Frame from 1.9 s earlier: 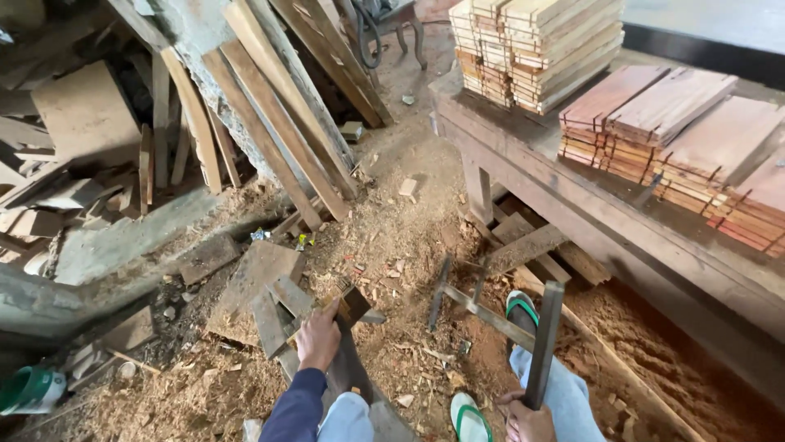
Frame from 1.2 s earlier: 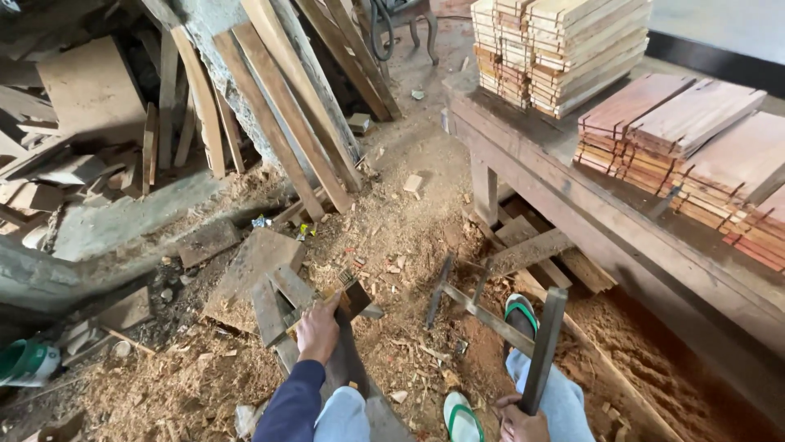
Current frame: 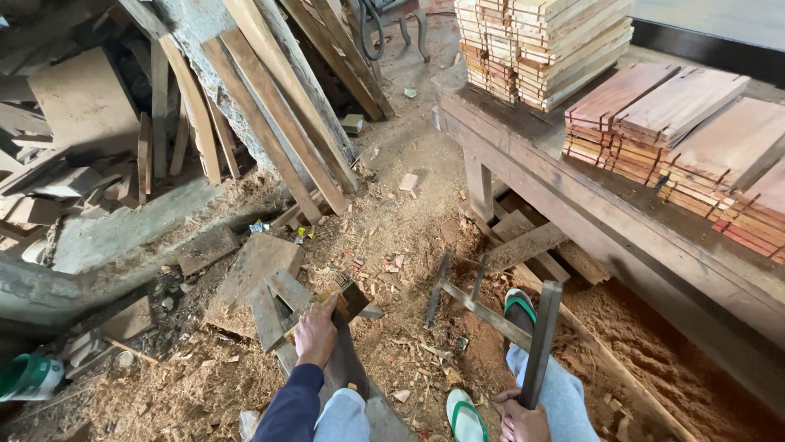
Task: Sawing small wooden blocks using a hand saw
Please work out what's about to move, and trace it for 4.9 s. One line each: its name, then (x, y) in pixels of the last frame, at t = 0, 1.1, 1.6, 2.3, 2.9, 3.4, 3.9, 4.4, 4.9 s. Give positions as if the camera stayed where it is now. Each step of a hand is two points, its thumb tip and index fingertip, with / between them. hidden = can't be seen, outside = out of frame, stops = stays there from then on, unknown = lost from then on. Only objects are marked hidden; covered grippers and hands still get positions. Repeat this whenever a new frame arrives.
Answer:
wooden frame bow saw: (487, 314) (489, 320) (487, 322) (489, 317) (491, 319) (491, 319) (490, 318) (449, 321) (421, 265)
right hand: (501, 396)/(497, 400) (501, 395)/(499, 399) (505, 406)/(504, 406) (505, 403)/(499, 406) (505, 405)/(499, 406) (506, 406)/(500, 406) (504, 405)/(498, 406) (474, 397)/(476, 394) (461, 406)/(463, 402)

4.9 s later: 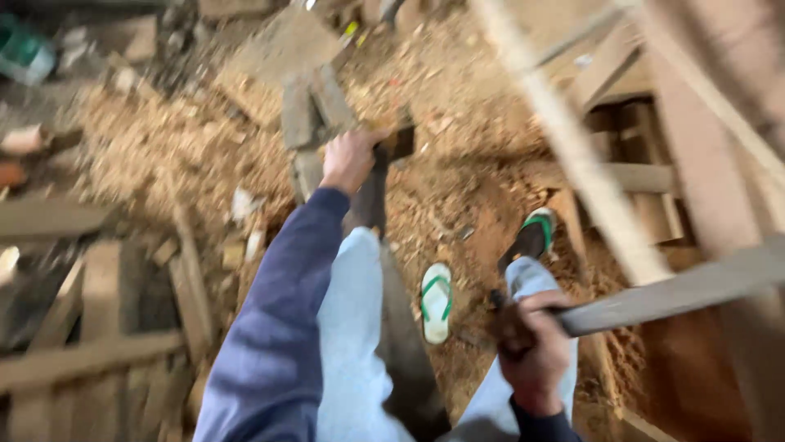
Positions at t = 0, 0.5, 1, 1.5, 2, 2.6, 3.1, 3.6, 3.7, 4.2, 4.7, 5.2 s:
wooden frame bow saw: (570, 147) (514, 151) (490, 129) (496, 136) (525, 183) (528, 187) (495, 131) (495, 117) (498, 114) (504, 147) (515, 194) (556, 225)
small yellowish wooden block: (368, 139) (365, 136) (368, 145) (372, 136) (376, 132) (375, 133) (374, 132) (376, 124) (376, 124) (371, 131) (372, 132) (380, 126)
left hand: (364, 153)/(389, 132) (369, 148)/(393, 123) (373, 129)/(370, 140) (382, 131)/(383, 132) (384, 132)/(376, 136) (390, 131)/(380, 133) (391, 126)/(376, 130) (390, 129)/(383, 131) (387, 130)/(380, 131) (377, 133)/(374, 132) (373, 133)/(364, 139) (388, 111)/(373, 101)
right hand: (527, 316)/(530, 314) (499, 308)/(498, 305) (489, 258)/(492, 257) (483, 265)/(486, 261) (528, 362)/(525, 363) (521, 344)/(522, 346) (465, 235)/(469, 251) (442, 215)/(448, 214) (460, 212)/(460, 213) (466, 249)/(469, 246) (493, 343)/(496, 348) (531, 381)/(534, 385)

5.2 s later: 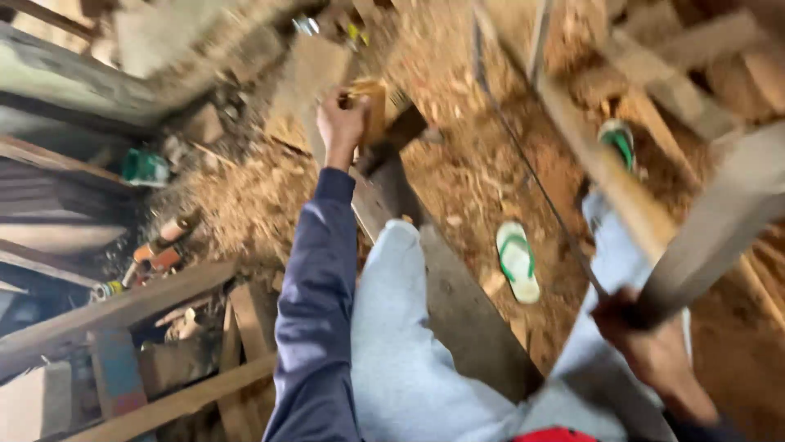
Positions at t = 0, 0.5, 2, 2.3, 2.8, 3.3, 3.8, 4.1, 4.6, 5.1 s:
wooden frame bow saw: (577, 135) (531, 225) (569, 184) (571, 181) (562, 177) (554, 179) (560, 181) (522, 92) (465, 84) (538, 136)
small yellowish wooden block: (365, 110) (353, 60) (363, 135) (372, 119) (369, 118) (368, 124) (368, 123) (368, 122) (373, 118) (377, 119)
left hand: (365, 94)/(350, 91) (311, 83)/(290, 54) (347, 149)/(325, 146) (384, 127)/(365, 119) (380, 129)/(364, 118) (379, 131)/(365, 120) (382, 132)/(367, 121) (369, 116)/(367, 126) (375, 105)/(374, 113) (375, 112)/(374, 116)
right hand: (594, 310)/(600, 314) (575, 324)/(569, 320) (596, 285)/(601, 289) (602, 285)/(608, 294) (596, 279)/(596, 283) (586, 278)/(591, 286) (589, 297)/(591, 298) (535, 255)/(527, 214) (467, 201)/(469, 199) (579, 325)/(578, 337)

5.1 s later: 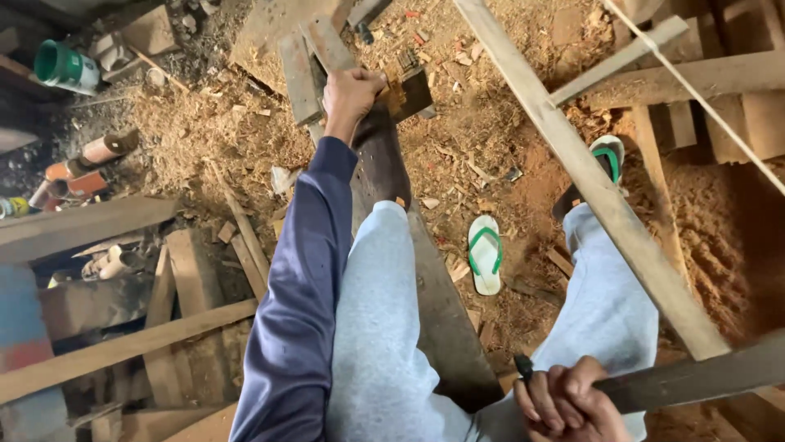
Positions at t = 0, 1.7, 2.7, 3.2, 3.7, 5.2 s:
wooden frame bow saw: (574, 160) (515, 66) (615, 154) (573, 194) (577, 198) (579, 121)
small yellowish wooden block: (383, 86) (382, 87) (376, 99) (336, 71) (298, 184) (367, 94)
left hand: (382, 76)/(380, 82) (388, 77)/(379, 89) (396, 101)/(380, 84) (286, 80)/(285, 57) (242, 183)/(291, 145) (364, 101)/(365, 79)
right hand: (573, 373)/(571, 387) (463, 161)/(468, 166) (582, 348)/(585, 341) (543, 294)/(540, 297) (548, 290)/(550, 302) (541, 301)/(550, 301)

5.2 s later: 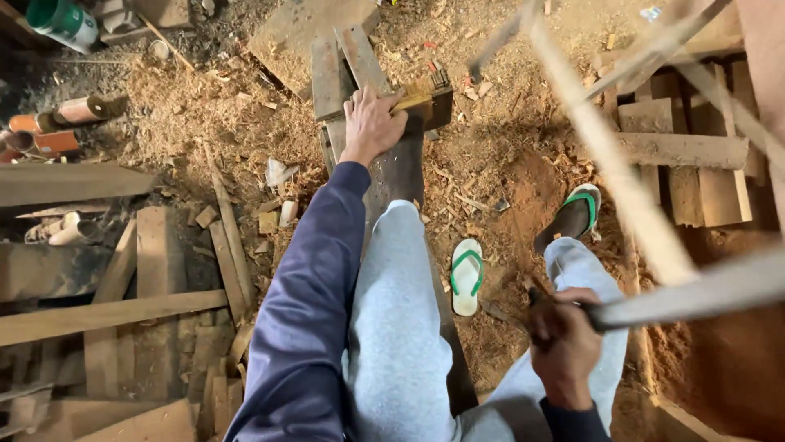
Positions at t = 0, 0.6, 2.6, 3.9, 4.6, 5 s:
wooden frame bow saw: (601, 147) (563, 120) (550, 131) (578, 158) (601, 337) (541, 341)
small yellowish wooden block: (402, 101) (409, 97) (417, 103) (407, 97) (397, 108) (482, 71)
left hand: (401, 106)/(402, 88) (418, 94)/(413, 99) (420, 96)/(415, 103) (410, 102)/(404, 101) (379, 112)/(371, 100) (462, 72)/(458, 54)
right hand: (548, 301)/(558, 301) (523, 260)/(528, 259) (499, 233)/(496, 234) (525, 291)/(527, 308) (600, 433)/(584, 421) (540, 440)/(548, 432)

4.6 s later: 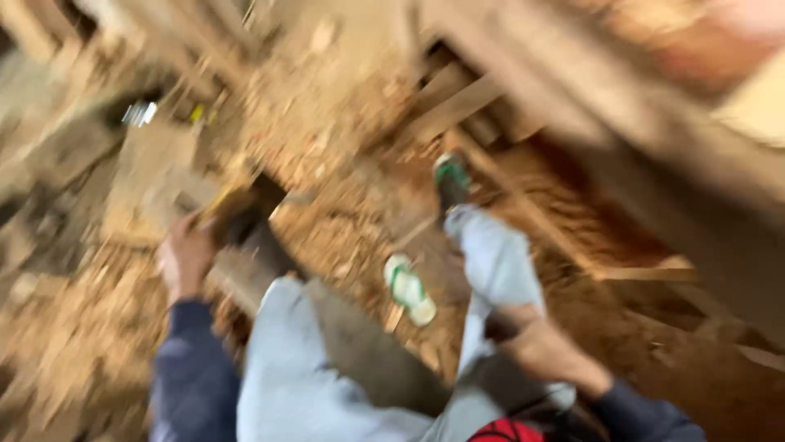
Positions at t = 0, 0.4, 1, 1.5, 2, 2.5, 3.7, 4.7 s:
wooden frame bow saw: (448, 270) (408, 308) (398, 355) stops
small yellowish wooden block: (223, 206) (213, 154) (525, 327) (555, 258) (543, 260) (536, 269) hidden hidden
small pale yellowish wooden block: (754, 108) (754, 108) (754, 108) (754, 108) (754, 108) (754, 108) (754, 108) (567, 221)
left hand: (208, 219)/(198, 214) (192, 165)/(189, 154) (505, 314)/(521, 307) (510, 276)/(529, 240) (500, 280)/(513, 246) (502, 300)/(512, 255) (485, 306)/(499, 269) (517, 282)/(484, 139)
right hand: (506, 340)/(490, 339) (466, 380)/(472, 369) (651, 410)/(611, 356) (522, 288)/(552, 239) (507, 295)/(540, 251) (508, 322)/(552, 249) unknown

